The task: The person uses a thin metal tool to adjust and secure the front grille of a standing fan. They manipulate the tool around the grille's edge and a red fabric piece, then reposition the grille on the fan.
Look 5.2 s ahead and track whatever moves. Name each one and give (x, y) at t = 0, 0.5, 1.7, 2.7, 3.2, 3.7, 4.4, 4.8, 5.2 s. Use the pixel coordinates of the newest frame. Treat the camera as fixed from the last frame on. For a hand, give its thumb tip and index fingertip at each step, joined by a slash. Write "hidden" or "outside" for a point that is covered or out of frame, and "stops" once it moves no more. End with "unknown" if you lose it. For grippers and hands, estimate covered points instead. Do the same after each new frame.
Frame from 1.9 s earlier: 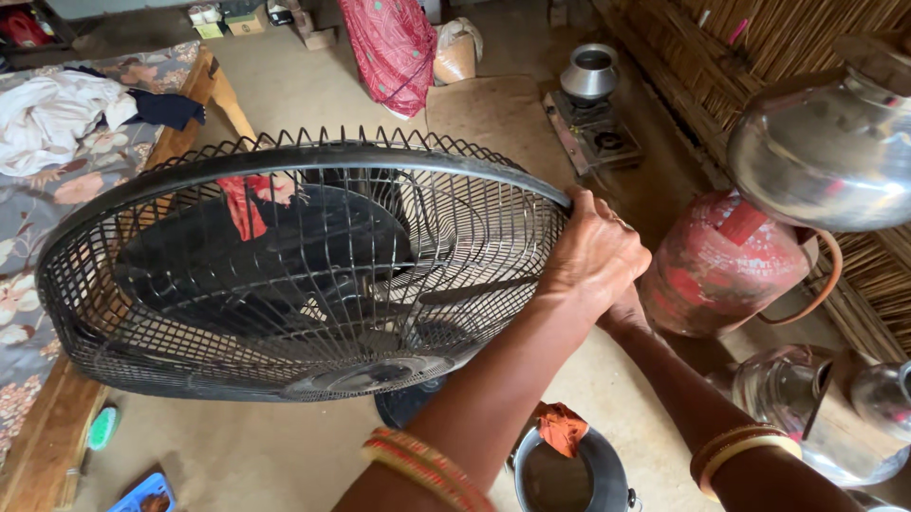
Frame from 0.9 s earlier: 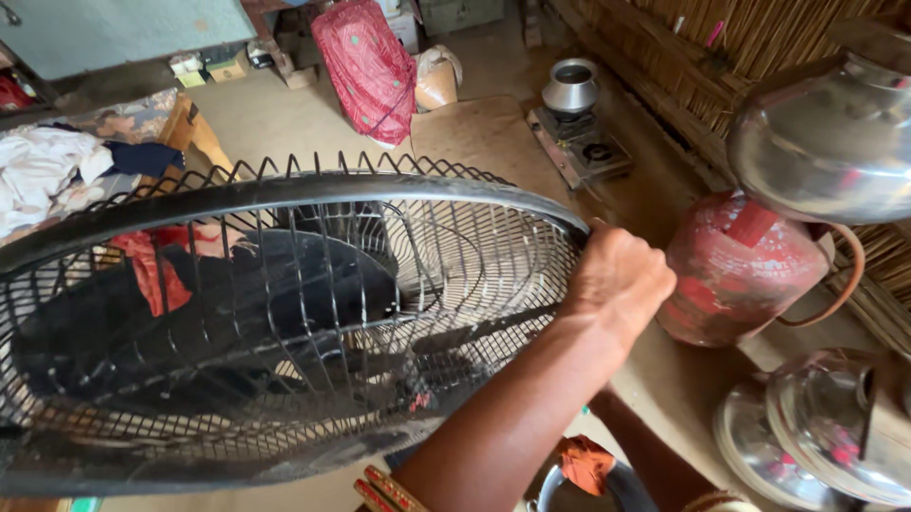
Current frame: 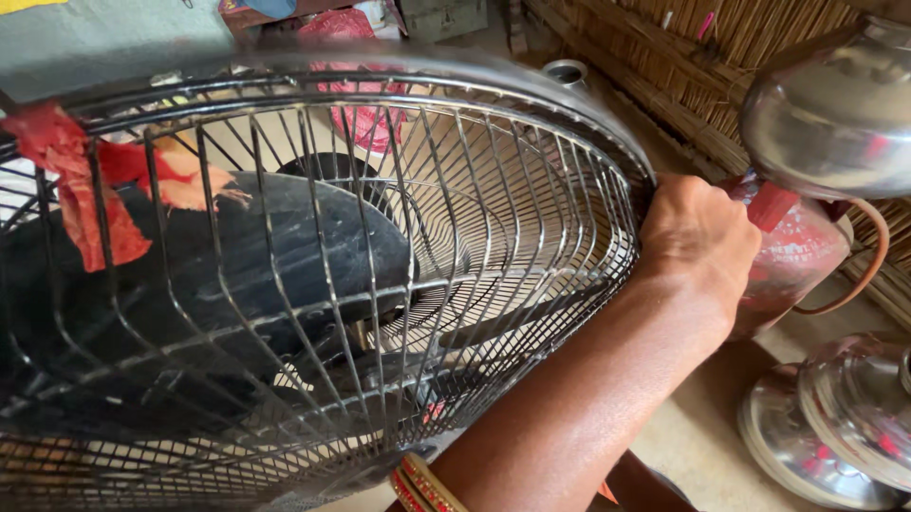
black standing fan with wire grille: (306, 306) (319, 311) (342, 339) (333, 325) (187, 399) (76, 469) (22, 482) (69, 468) (84, 463)
thin metal screwdriver: hidden hidden hidden hidden (760, 247) outside outside outside outside
left hand: (716, 265)/(716, 249) (725, 273)/(729, 256) outside outside outside outside outside outside outside
right hand: (543, 414)/(541, 404) (539, 420)/(538, 411) (562, 346)/(563, 333) (612, 327)/(609, 312) (749, 223)/(744, 184) outside outside outside outside/(16, 159)

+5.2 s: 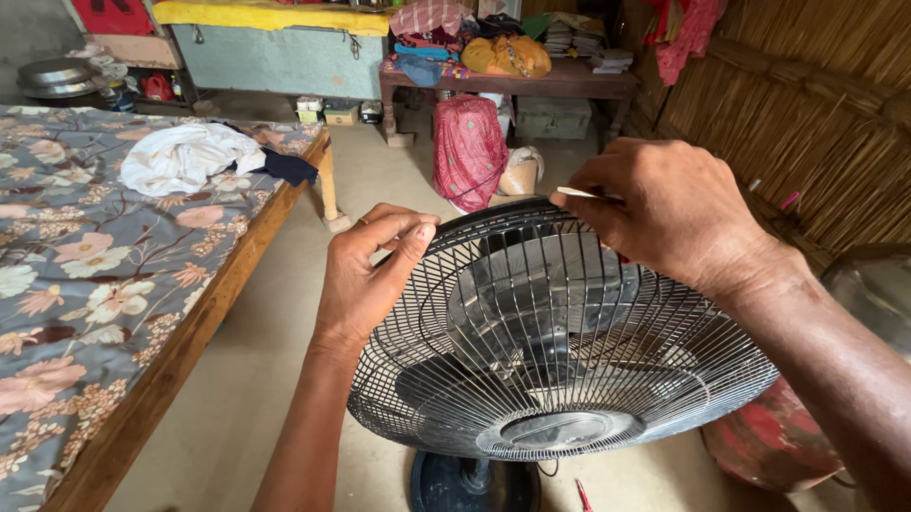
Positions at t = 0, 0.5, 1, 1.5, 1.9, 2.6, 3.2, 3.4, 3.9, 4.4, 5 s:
thin metal screwdriver: (588, 195) (583, 193) (572, 197) (577, 190) (593, 178) (623, 196) (632, 205) (635, 230) (618, 243) (619, 252) (621, 213)
red fabric strip: (623, 259) (623, 259) (623, 259) (623, 259) (623, 259) (623, 259) (623, 259) (623, 259) (599, 258) (602, 264) (585, 236)
left hand: (428, 231)/(436, 224) (427, 226)/(436, 223) (460, 217)/(459, 214) (514, 215)/(510, 196) (516, 223)/(519, 197) (527, 239)/(533, 207) (528, 251)/(538, 216) (528, 244)/(545, 208) (528, 244)/(561, 206) (558, 251)/(581, 214) (593, 243)/(580, 229)
right hand: (569, 203)/(582, 199) (554, 195)/(580, 204) (559, 202)/(579, 199) (564, 199)/(587, 215) (564, 203)/(570, 197) (603, 240)/(571, 211) (616, 243)/(577, 212) (608, 255)/(582, 226) (612, 266)/(585, 245) (613, 267)/(584, 245) (596, 232)/(590, 225)

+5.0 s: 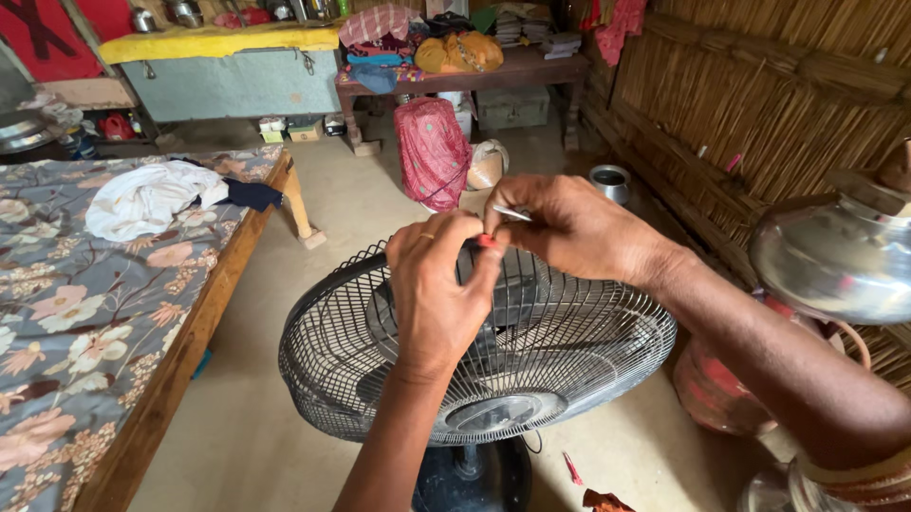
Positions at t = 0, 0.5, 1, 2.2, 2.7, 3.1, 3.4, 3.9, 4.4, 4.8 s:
thin metal screwdriver: (521, 216) (494, 159) (518, 187) (512, 180) (514, 164) (512, 156) (507, 176) (490, 187) (486, 183) (495, 180)
red fabric strip: (485, 242) (488, 247) (485, 235) (483, 217) (490, 213) (494, 220) (496, 230) stops
left hand: (499, 246)/(482, 236) (494, 252)/(483, 242) (488, 240)/(482, 235) (494, 243)/(480, 228) (485, 243)/(483, 224) (492, 244)/(488, 224) (489, 250)/(484, 219) (491, 246)/(484, 222) (497, 236)/(477, 210) (490, 246)/(472, 208)
right hand: (501, 236)/(496, 229) (493, 215)/(483, 213) (507, 243)/(492, 233) (482, 218)/(482, 220) (491, 190)/(495, 195) (495, 200)/(492, 199) (499, 217)/(494, 199) (490, 213)/(508, 221) (483, 211)/(486, 217) (493, 226)/(494, 224)

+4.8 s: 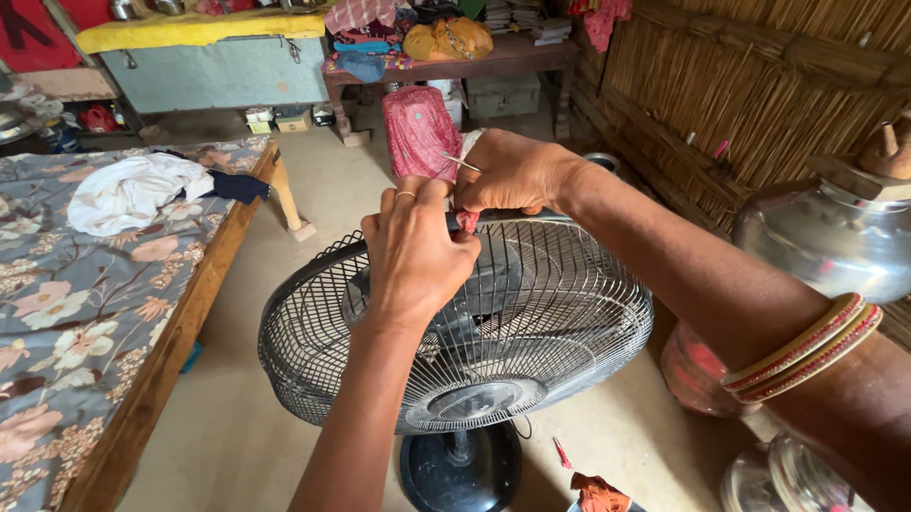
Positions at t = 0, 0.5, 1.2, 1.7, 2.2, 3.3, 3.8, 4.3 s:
black standing fan with wire grille: (458, 324) (459, 320) (459, 326) (469, 328) (476, 322) (467, 330) (464, 323) (458, 326)
thin metal screwdriver: (471, 166) (485, 158) (499, 186) hidden hidden hidden hidden hidden
red fabric strip: (467, 220) (471, 214) (459, 235) (472, 226) (470, 223) (472, 225) (485, 220) (489, 232)
left hand: (466, 235)/(447, 196) (468, 234)/(462, 219) (461, 233)/(462, 222) (464, 237)/(469, 225) (467, 233)/(457, 222) (465, 239)/(474, 228) (466, 232)/(483, 223) (477, 216)/(478, 222)
right hand: (469, 214)/(472, 212) (476, 206)/(478, 201) (495, 224)/(482, 222) (514, 218)/(509, 230) (512, 232)/(523, 255) (530, 273)/(529, 292) (538, 256)/(527, 266) (533, 242)/(536, 236)

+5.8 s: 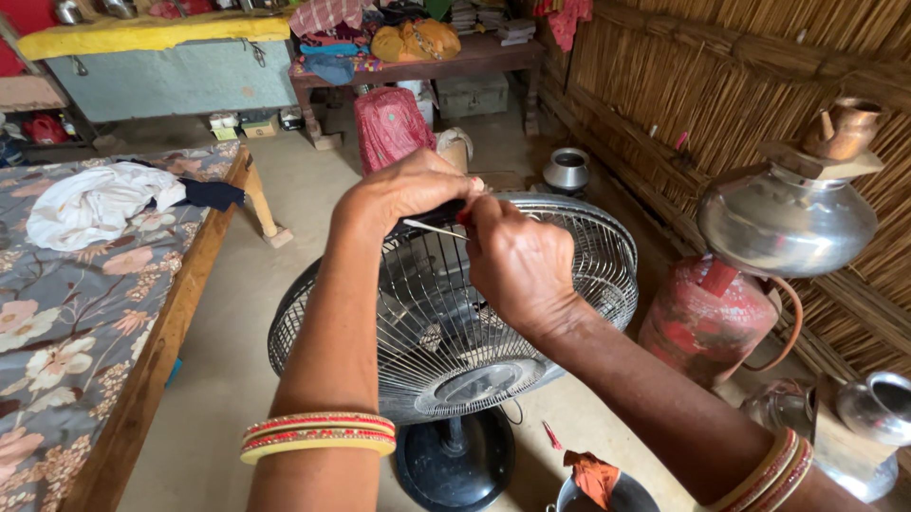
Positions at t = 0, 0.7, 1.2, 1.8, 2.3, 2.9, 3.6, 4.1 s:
thin metal screwdriver: (453, 233) (466, 234) (505, 194) (520, 188) (515, 196) (463, 239) (487, 220) (494, 199)
left hand: (479, 187)/(465, 208) (478, 182)/(466, 204) (474, 186)/(466, 200) (478, 187)/(471, 198) (476, 190)/(458, 216) (478, 191)/(465, 209) (479, 179)/(465, 185) (454, 222)/(451, 210)
right hand: (476, 230)/(481, 222) (465, 232)/(478, 216) (492, 213)/(493, 200) (495, 204)/(497, 208) (498, 226)/(492, 219) (477, 244)/(482, 218) (480, 230)/(482, 204) (483, 208)/(485, 199)

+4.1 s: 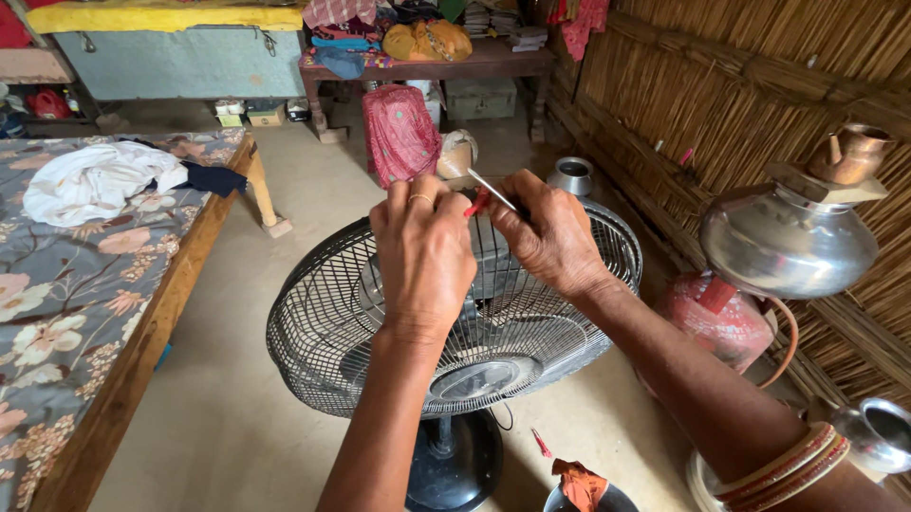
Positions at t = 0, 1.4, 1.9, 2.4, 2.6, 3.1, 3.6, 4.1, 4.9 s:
thin metal screwdriver: (503, 199) (513, 182) (512, 186) (500, 195) (500, 204) (488, 190) (489, 172) (493, 211) (499, 195)
red fabric strip: (475, 203) (483, 186) (478, 198) (476, 191) (472, 197) (477, 193) (482, 189) (476, 192) hidden
left hand: (462, 219)/(461, 208) (477, 192)/(480, 191) (467, 196)/(483, 167) (477, 203)/(481, 184) (470, 205)/(477, 188) (458, 205)/(466, 187) (471, 210)/(466, 194) (463, 195)/(467, 188) (475, 182)/(476, 190)
right hand: (491, 207)/(494, 199) (492, 201)/(491, 203) (494, 204)/(495, 207) (489, 207)/(502, 190) (490, 211)/(500, 194) (489, 202)/(496, 183) (490, 186)/(494, 178) (487, 214)/(492, 198) (493, 205)/(493, 202)

